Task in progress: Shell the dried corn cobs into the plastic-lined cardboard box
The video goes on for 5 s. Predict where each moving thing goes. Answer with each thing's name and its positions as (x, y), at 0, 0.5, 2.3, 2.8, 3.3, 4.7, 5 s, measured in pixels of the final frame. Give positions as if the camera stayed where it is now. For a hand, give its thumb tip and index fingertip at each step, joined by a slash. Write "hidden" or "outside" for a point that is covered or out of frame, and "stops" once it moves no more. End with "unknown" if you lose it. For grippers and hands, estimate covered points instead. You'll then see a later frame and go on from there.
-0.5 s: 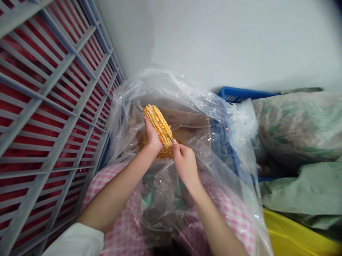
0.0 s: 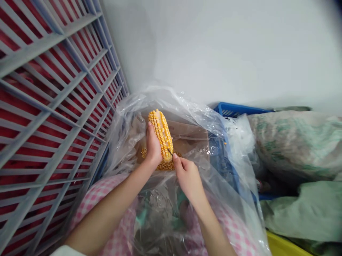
yellow dried corn cob: hidden (160, 138) (169, 141) (167, 141) (174, 146) (169, 141) (169, 141)
small green-handled pick tool: (171, 153) hidden (182, 148) (181, 150) hidden (183, 148) (183, 149)
right hand: (175, 155)/(179, 171) (176, 153)/(177, 169) (172, 145)/(179, 150) (168, 149)/(178, 153) unknown

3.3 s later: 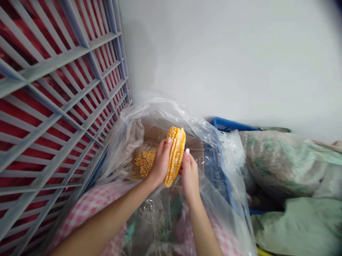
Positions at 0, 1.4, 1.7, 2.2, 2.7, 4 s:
yellow dried corn cob: (175, 156) (170, 151) (170, 150) (168, 149) (170, 150) (173, 153)
small green-handled pick tool: hidden (184, 159) (183, 160) (181, 164) (184, 163) (179, 166)
left hand: (171, 142)/(175, 146) (164, 136)/(170, 142) (164, 136)/(170, 140) (162, 134)/(167, 141) (165, 135)/(168, 141) (172, 139)/(173, 145)

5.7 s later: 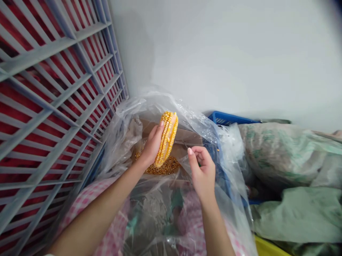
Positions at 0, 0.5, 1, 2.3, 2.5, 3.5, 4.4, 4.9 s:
yellow dried corn cob: (167, 139) (171, 137) (170, 142) (178, 147) (183, 152) (185, 152) (177, 153) (174, 156)
small green-handled pick tool: (200, 158) (190, 161) (201, 156) (199, 157) (199, 141) hidden hidden hidden
left hand: (163, 124)/(169, 129) (173, 131)/(170, 128) (168, 127)/(175, 128) (177, 137)/(179, 137) (181, 149)/(179, 143) (185, 156)/(181, 146) (176, 147)/(174, 145) (171, 147)/(171, 149)
right hand: (189, 152)/(189, 154) (181, 156)/(182, 161) (194, 149)/(191, 152) (207, 145)/(197, 146) (204, 143)/(189, 144) (203, 144)/(183, 151) (192, 146)/(178, 152) (184, 147)/(177, 157)

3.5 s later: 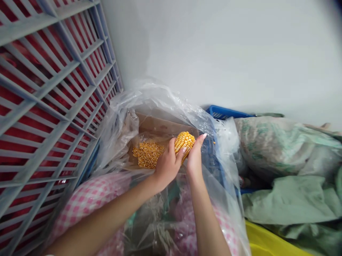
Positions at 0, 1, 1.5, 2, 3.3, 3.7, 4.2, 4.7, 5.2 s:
yellow dried corn cob: (183, 146) (175, 147) (172, 151) (170, 149) (168, 142) (167, 142) (166, 142) (166, 143) (167, 140)
left hand: (183, 150)/(178, 141) (173, 141)/(172, 139) (169, 141)/(168, 144) (164, 133)/(168, 137) (173, 129)/(173, 130) (166, 124)/(173, 131) (164, 121)/(174, 130) (166, 121)/(176, 130) (161, 120)/(172, 125)
right hand: (200, 138)/(181, 146) (190, 140)/(176, 146) (181, 141)/(175, 152) (201, 135)/(179, 146) (190, 136)/(181, 142) (187, 136)/(179, 142) (184, 136)/(177, 143) (182, 136)/(178, 144) (185, 137)/(179, 138)

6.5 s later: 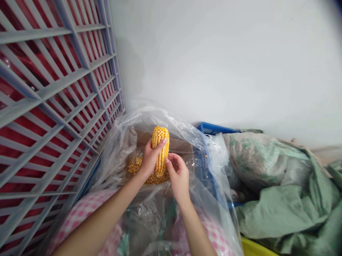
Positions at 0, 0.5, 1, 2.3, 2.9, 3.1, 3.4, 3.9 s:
yellow dried corn cob: (161, 151) (162, 151) (162, 150) (165, 153) (170, 157) (170, 159) stops
left hand: (165, 141)/(163, 140) (167, 144)/(164, 142) (168, 145)/(164, 143) (172, 148)/(166, 147) (177, 153)/(170, 151) stops
right hand: (169, 160)/(167, 156) (169, 162)/(166, 159) (167, 162)/(166, 159) (175, 159)/(170, 157) (180, 158)/(177, 156) stops

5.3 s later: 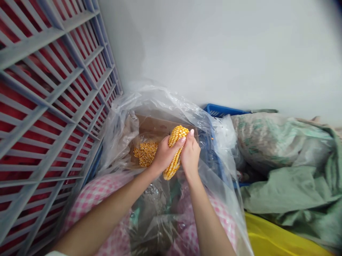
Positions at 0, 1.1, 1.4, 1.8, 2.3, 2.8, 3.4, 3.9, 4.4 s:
yellow dried corn cob: (175, 151) (168, 148) (168, 146) (175, 144) (168, 143) (166, 141) (167, 150) (171, 151) (173, 153)
left hand: (184, 139)/(182, 140) (171, 130)/(174, 134) (171, 127)/(174, 133) (184, 148)/(170, 141) (178, 135)/(169, 137) (172, 125)/(172, 131) (181, 142)/(174, 143) (178, 132)/(182, 137) (177, 133)/(183, 138)
right hand: (192, 132)/(182, 143) (179, 140)/(170, 149) unknown

